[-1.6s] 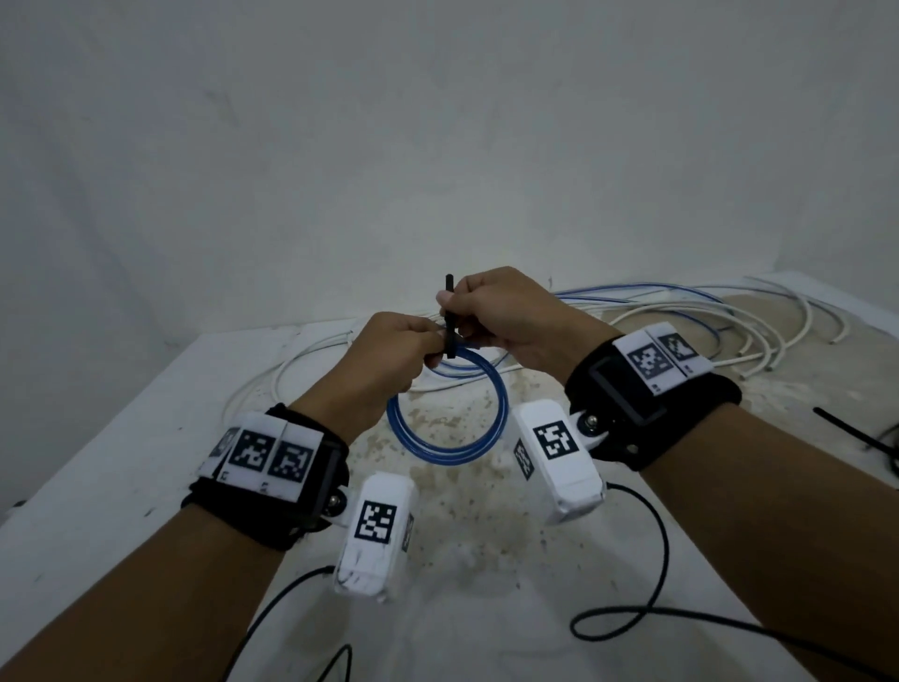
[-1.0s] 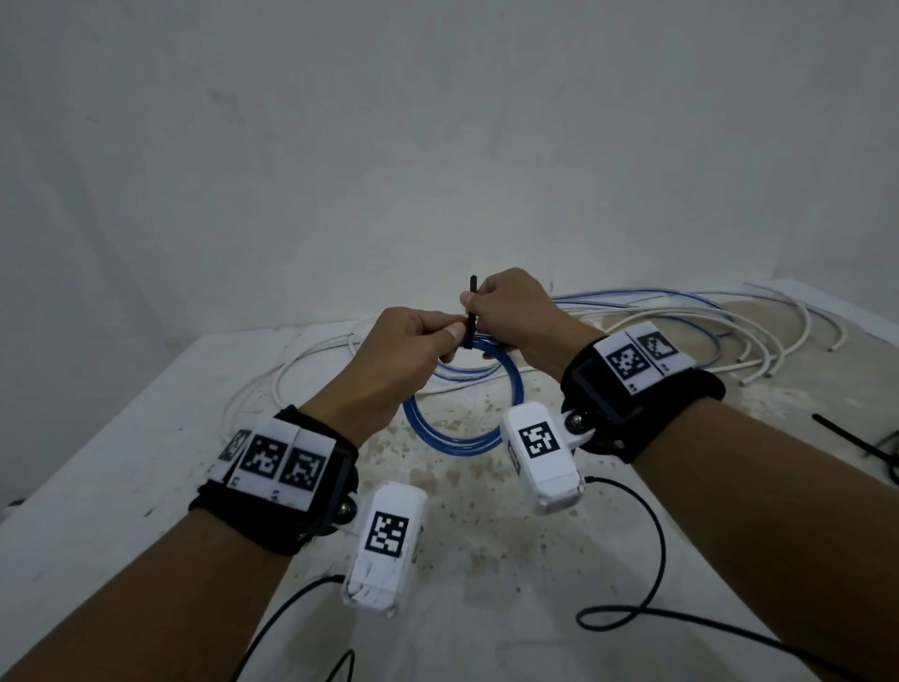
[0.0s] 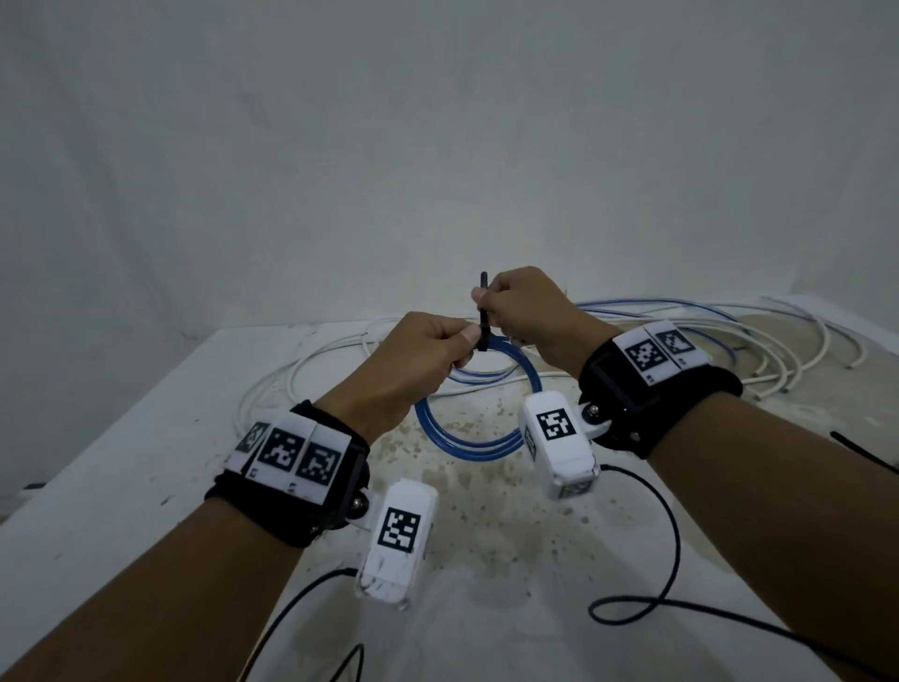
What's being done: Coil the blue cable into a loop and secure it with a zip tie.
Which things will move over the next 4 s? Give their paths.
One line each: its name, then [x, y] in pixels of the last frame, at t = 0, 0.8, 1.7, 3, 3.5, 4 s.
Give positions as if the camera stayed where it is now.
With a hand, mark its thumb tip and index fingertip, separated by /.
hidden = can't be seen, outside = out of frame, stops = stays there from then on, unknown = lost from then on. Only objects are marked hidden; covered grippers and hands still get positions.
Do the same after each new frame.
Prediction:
blue cable: [479, 402] [480, 402] [449, 388] [458, 405] [433, 403] [397, 398]
black zip tie: [485, 309] [483, 293] [445, 297] [468, 289] [437, 293] [423, 296]
left hand: [469, 326]/[478, 350] [494, 312]/[490, 346] [455, 303]/[459, 325] [466, 327]/[465, 352] [428, 335]/[434, 357] [399, 324]/[396, 353]
right hand: [473, 289]/[484, 310] [475, 289]/[487, 313] [458, 296]/[449, 332] [446, 306]/[451, 328] [419, 304]/[426, 331] [405, 302]/[410, 332]

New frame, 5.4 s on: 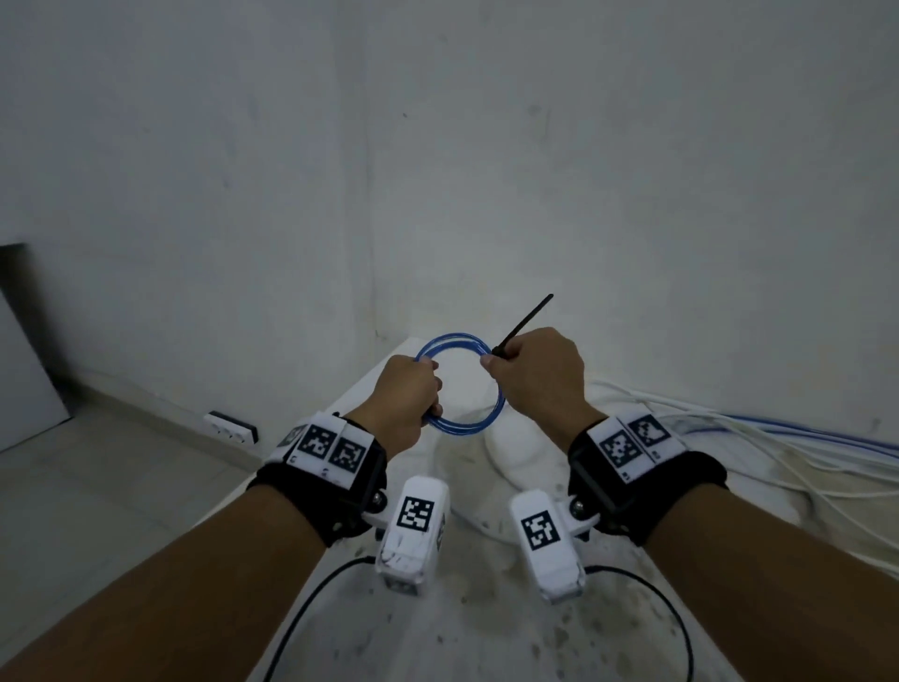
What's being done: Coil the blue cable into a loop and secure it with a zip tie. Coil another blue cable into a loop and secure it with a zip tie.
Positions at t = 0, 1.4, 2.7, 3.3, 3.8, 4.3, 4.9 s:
blue cable: [461, 384] [445, 355] [466, 368] stops
black zip tie: [524, 323] [496, 359] [507, 364] stops
blue cable: [787, 425] [787, 425] [787, 425] [817, 435] [704, 410] [685, 395] [685, 335]
left hand: [424, 363]/[439, 367] [448, 373]/[446, 375] [693, 454]/[686, 452] [772, 354]/[750, 373] [771, 275]/[784, 308] [826, 240]/[839, 272] [715, 183]/[746, 215]
right hand: [484, 353]/[495, 370] [534, 352]/[544, 349] [795, 514]/[829, 504] [794, 524]/[856, 480] [780, 522]/[806, 482] [792, 478]/[837, 421] [828, 454]/[831, 467]

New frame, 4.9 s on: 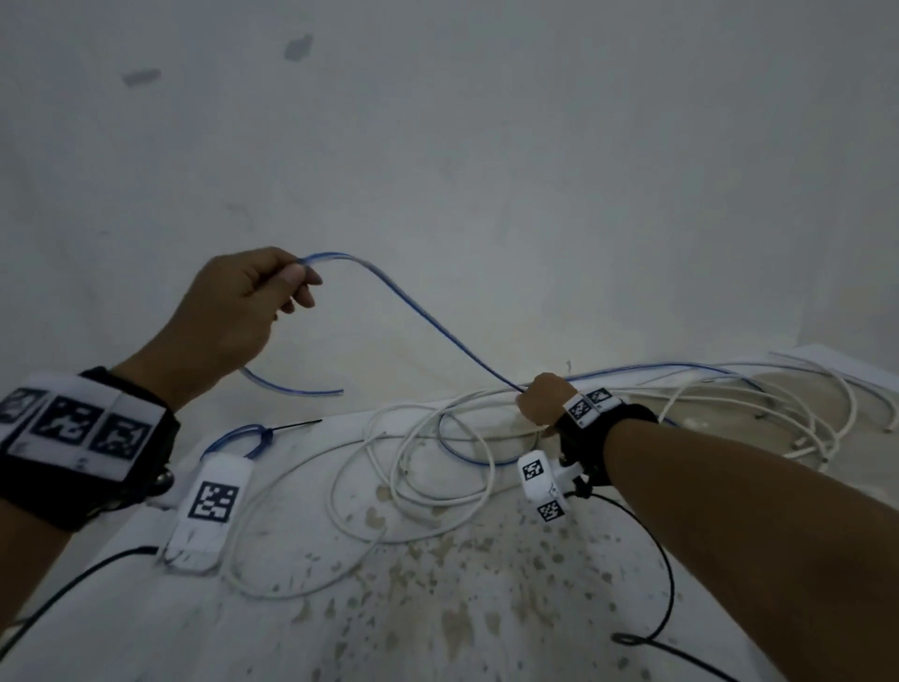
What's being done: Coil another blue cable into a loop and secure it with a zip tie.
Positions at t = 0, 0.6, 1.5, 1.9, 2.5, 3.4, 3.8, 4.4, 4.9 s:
blue cable: [457, 342] [470, 426] [504, 403] [513, 384] [525, 378] [579, 544] [590, 517] [536, 450] [476, 368]
left hand: [295, 266]/[320, 283] [351, 331]/[369, 350] [375, 350]/[392, 360] [387, 350]/[396, 359] [360, 393]/[364, 405] [526, 398]/[513, 448] [530, 379]/[554, 419] [442, 415]/[447, 411] [400, 251]/[425, 260]
right hand: [517, 403]/[524, 411] [561, 381]/[551, 380] [617, 321]/[605, 343] unknown

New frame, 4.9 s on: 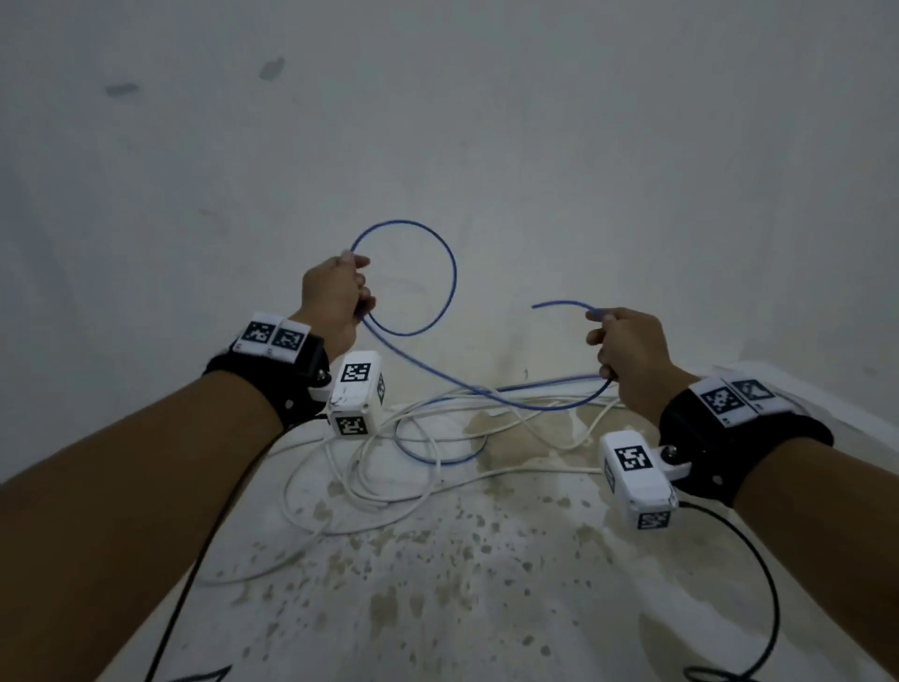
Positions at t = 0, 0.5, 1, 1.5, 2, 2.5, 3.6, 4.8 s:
blue cable: [442, 374] [468, 454] [429, 447] [385, 488] [391, 486] [401, 476] [390, 477] [383, 486]
left hand: [349, 259]/[371, 269] [454, 436]/[458, 484] [378, 411]/[383, 412] [363, 415]/[377, 425] [367, 425]/[384, 431] [376, 423]/[392, 429] [382, 418]/[384, 428] [375, 409]/[384, 435]
right hand: [610, 318]/[586, 322] [560, 331]/[539, 338] [493, 404]/[476, 420] [385, 394]/[376, 430] [395, 417]/[391, 440] [408, 424]/[405, 440] [409, 412]/[405, 428] [385, 430]/[380, 428]

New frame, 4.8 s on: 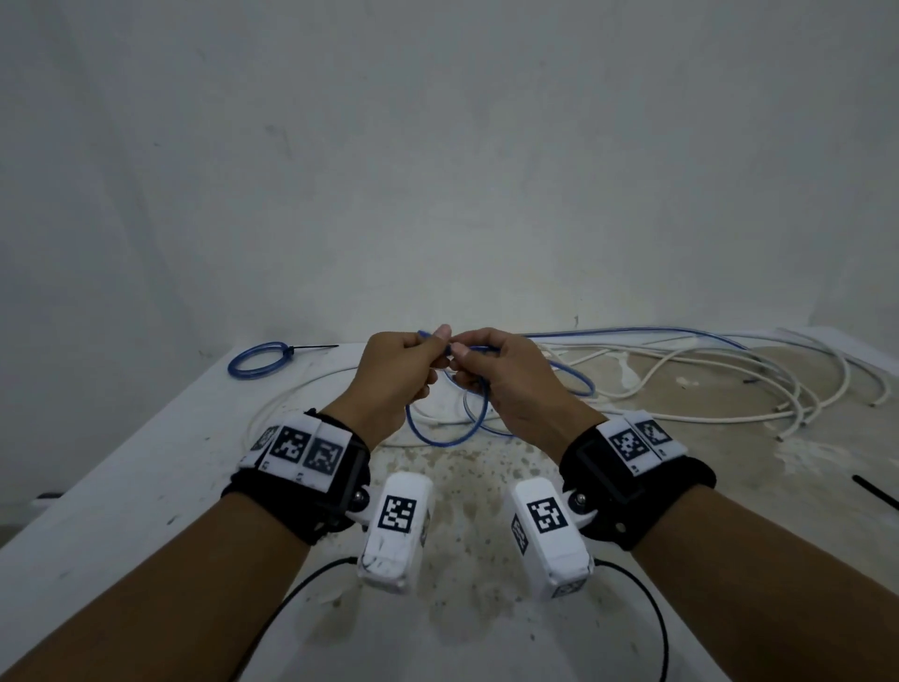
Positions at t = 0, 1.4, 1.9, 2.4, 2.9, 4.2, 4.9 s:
blue cable: [449, 399] [447, 401] [471, 389] [515, 276] [603, 294] [499, 339] [483, 344]
left hand: [446, 326]/[452, 353] [449, 343]/[450, 365] [453, 314]/[464, 331] [534, 334]/[576, 392] [550, 301]/[570, 315] [484, 272]/[498, 292] [483, 268]/[489, 297]
right hand: [454, 348]/[449, 346] [450, 333]/[472, 343] [458, 319]/[470, 349] [548, 224]/[540, 253] [662, 244]/[648, 274] [519, 274]/[527, 306] [533, 280]/[526, 327]

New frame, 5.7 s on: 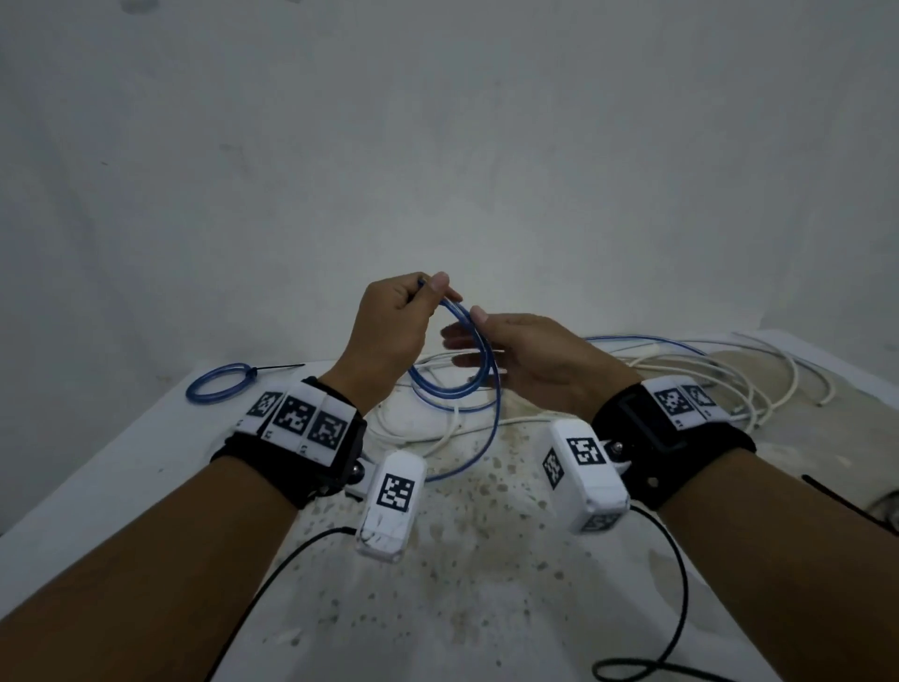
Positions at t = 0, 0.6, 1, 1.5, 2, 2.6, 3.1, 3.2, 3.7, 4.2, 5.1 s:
blue cable: [454, 354] [461, 374] [460, 376] [502, 314] [471, 342] [459, 352] [441, 344] [435, 342] [443, 353] [454, 402] [492, 409]
left hand: [443, 268]/[460, 296] [445, 283]/[457, 315] [450, 286]/[459, 325] [470, 357]/[483, 398] [424, 301]/[447, 312] [413, 303]/[444, 295] [422, 270]/[440, 292] [411, 269]/[432, 290] [409, 283]/[423, 313] [447, 339]/[448, 356] [486, 336]/[478, 353]
right hand: [468, 312]/[449, 340] [461, 303]/[456, 348] [461, 302]/[473, 346] [554, 280]/[534, 309] [501, 301]/[498, 334] [469, 299]/[486, 335] [507, 281]/[461, 320] [531, 290]/[489, 309] [464, 290]/[459, 332] [452, 330]/[468, 361] [503, 333]/[497, 368]

